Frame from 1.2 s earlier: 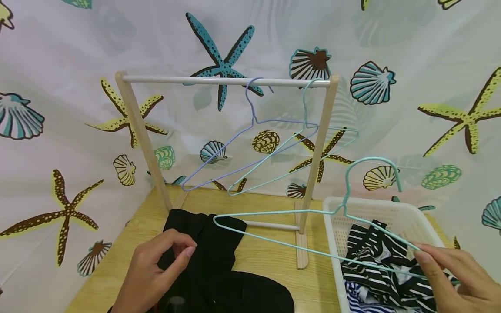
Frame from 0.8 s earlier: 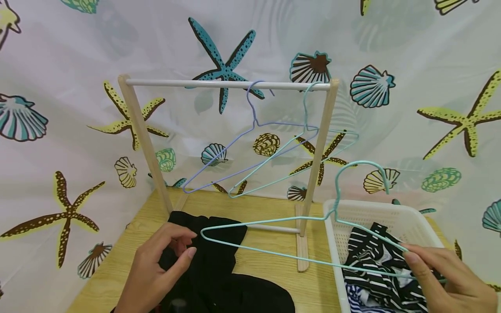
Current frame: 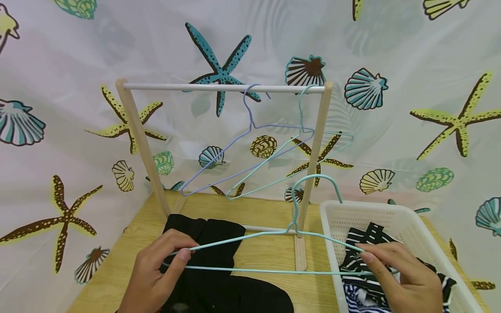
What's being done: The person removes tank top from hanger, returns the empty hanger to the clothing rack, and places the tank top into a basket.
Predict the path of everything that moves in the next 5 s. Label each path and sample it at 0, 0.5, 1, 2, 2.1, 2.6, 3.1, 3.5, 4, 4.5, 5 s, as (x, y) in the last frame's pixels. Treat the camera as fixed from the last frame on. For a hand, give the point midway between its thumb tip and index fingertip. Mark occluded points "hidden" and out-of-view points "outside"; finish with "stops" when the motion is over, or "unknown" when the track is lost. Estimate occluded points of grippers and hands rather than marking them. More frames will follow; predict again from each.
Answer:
light teal wire hanger: (294, 230) (287, 229) (268, 219) (232, 205) (225, 198) (196, 176) (167, 160) (141, 148) (111, 138) (105, 132) (124, 125)
left hand: (198, 244) (197, 242) (178, 238) (135, 230) (129, 227) (95, 217) (66, 211) (31, 210) (3, 209) (3, 202) (40, 188)
right hand: (360, 245) (350, 245) (366, 239) (372, 237) (366, 234) (338, 197) (317, 165) (310, 167) stops

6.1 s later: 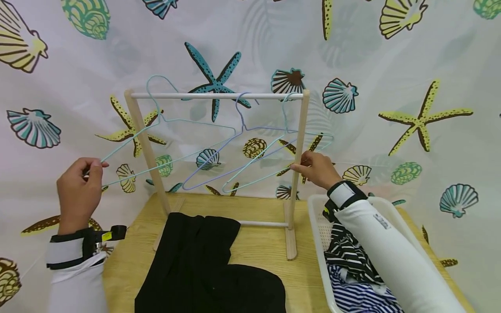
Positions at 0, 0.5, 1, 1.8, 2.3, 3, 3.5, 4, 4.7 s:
light teal wire hanger: (160, 121) (170, 119) (179, 126) (188, 132) (191, 131) stops
left hand: (110, 162) (122, 160) (132, 161) (144, 166) (146, 167) (135, 170) (145, 170) (173, 184) (200, 199)

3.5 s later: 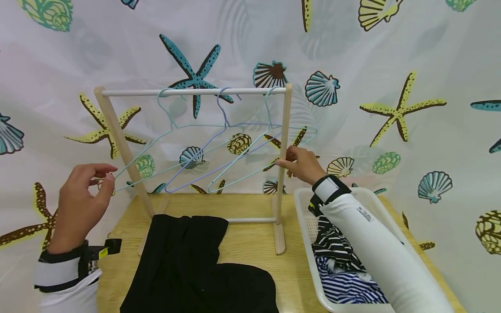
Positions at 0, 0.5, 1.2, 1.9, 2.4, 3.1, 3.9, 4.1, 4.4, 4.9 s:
left hand: (122, 172) (153, 184) (183, 199) (208, 232) (215, 252) (213, 251) (213, 257) (215, 260) (221, 267) (233, 275)
right hand: (280, 160) (279, 161) (279, 161) (278, 160) (280, 161) (307, 179) (360, 202) (370, 206) (375, 213) (374, 217)

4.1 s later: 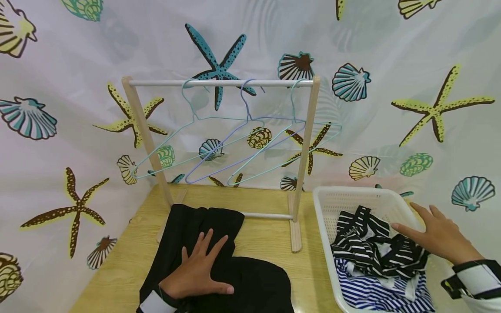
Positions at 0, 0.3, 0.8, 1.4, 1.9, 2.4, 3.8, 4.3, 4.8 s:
black tank top: (207, 264) (207, 264) (208, 264) (217, 269) (210, 266) (209, 263) (214, 265) stops
left hand: (233, 254) (238, 261) (250, 270) (260, 283) (230, 266) (224, 266) (222, 267) stops
right hand: (397, 209) (402, 217) (400, 221) (399, 223) (398, 224) (396, 224) (402, 225) (406, 227) (406, 232)

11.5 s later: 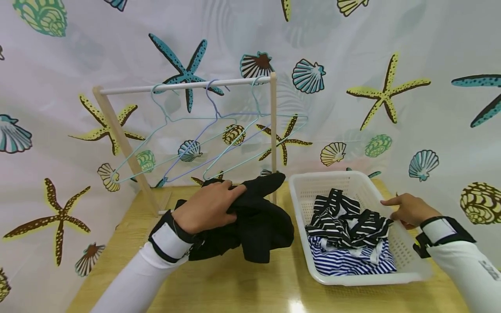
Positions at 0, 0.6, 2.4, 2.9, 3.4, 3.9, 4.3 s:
black tank top: (243, 217) (291, 205) (359, 220) (358, 233) stops
left hand: (243, 202) (284, 186) (345, 200) (341, 218) (343, 228) (348, 223) (340, 211)

